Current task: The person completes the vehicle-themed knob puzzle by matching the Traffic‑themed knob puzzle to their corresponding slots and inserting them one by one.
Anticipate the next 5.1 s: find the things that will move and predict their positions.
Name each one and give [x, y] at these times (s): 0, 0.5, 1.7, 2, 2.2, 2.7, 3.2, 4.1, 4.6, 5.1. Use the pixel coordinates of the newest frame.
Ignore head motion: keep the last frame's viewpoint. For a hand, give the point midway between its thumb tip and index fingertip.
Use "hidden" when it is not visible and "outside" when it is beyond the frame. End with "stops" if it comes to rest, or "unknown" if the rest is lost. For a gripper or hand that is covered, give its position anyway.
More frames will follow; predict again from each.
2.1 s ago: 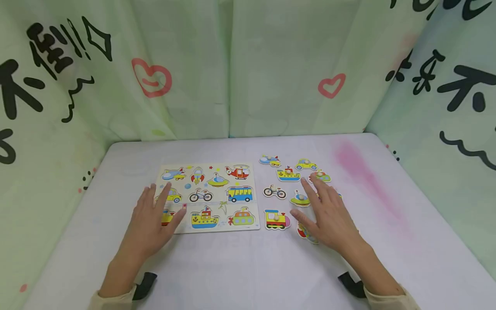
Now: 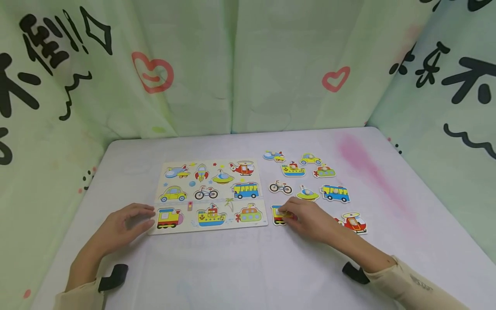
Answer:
red and yellow train puzzle piece: [283, 215] [283, 215] [249, 196] [238, 197] [228, 201] [194, 217] [178, 220] [167, 221] stops
right hand: [286, 215] [287, 214] [257, 196] [245, 197] [235, 201] [203, 215] [188, 219] [178, 218] [175, 217] [185, 215]

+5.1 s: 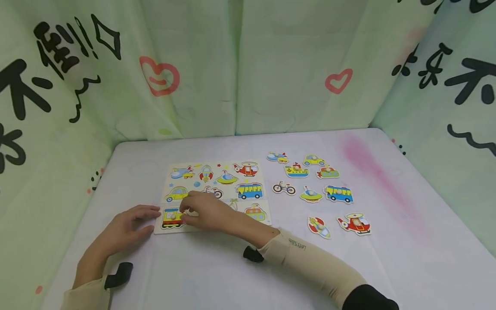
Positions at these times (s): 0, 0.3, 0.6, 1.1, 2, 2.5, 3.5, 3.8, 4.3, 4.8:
bicycle puzzle piece: [284, 189] [284, 189] [284, 189] [284, 189] [284, 189] [284, 188] [284, 187] [284, 188] [282, 183] [272, 179]
right hand: [190, 215] [213, 215] [227, 218] [252, 209] [288, 188] [292, 183] [287, 185] [287, 185] [284, 181] [275, 176]

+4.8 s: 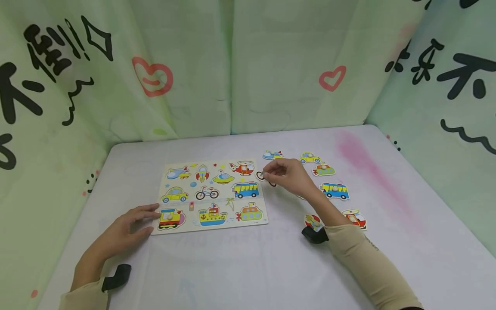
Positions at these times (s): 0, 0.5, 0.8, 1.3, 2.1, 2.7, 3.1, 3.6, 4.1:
bicycle puzzle piece: [267, 177] [251, 173] [241, 173] [226, 178] [206, 185] [205, 190] [206, 194] stops
right hand: [271, 174] [257, 169] [247, 170] [232, 174] [212, 182] [211, 187] stops

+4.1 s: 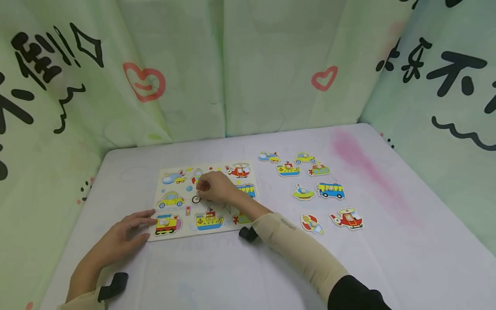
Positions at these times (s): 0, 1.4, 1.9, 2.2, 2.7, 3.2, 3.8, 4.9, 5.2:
right hand: [206, 192] [252, 167] [265, 166] [272, 165] [281, 165] [285, 166] stops

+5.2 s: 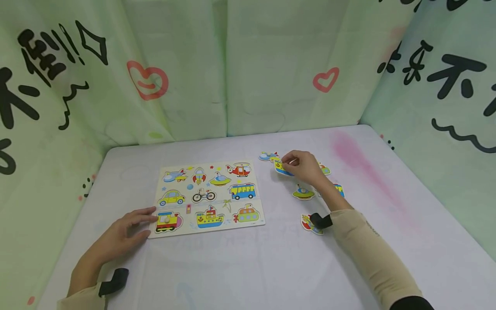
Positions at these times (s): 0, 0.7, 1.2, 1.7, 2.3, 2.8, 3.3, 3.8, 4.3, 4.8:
yellow and blue ship puzzle piece: [284, 168] [272, 178] [251, 188] [235, 197] [223, 200] [211, 205] [206, 214] [208, 218] stops
right hand: [289, 164] [275, 174] [256, 183] [240, 191] [228, 195] [217, 202] [211, 209] [212, 212] [212, 211] [219, 201]

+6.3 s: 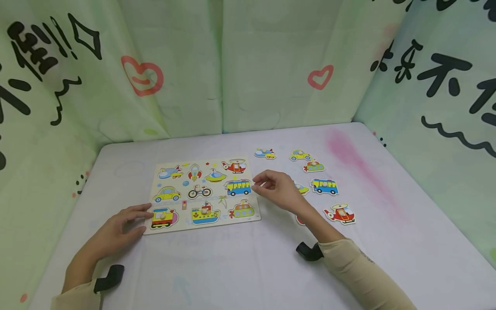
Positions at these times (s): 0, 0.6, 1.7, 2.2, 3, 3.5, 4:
yellow flying saucer puzzle piece: [301, 189] [301, 189] [301, 189] [297, 188] [293, 186] [285, 183] [269, 180]
right hand: [260, 185] [279, 182] [303, 181] [302, 185] [298, 183] [289, 179] [275, 176]

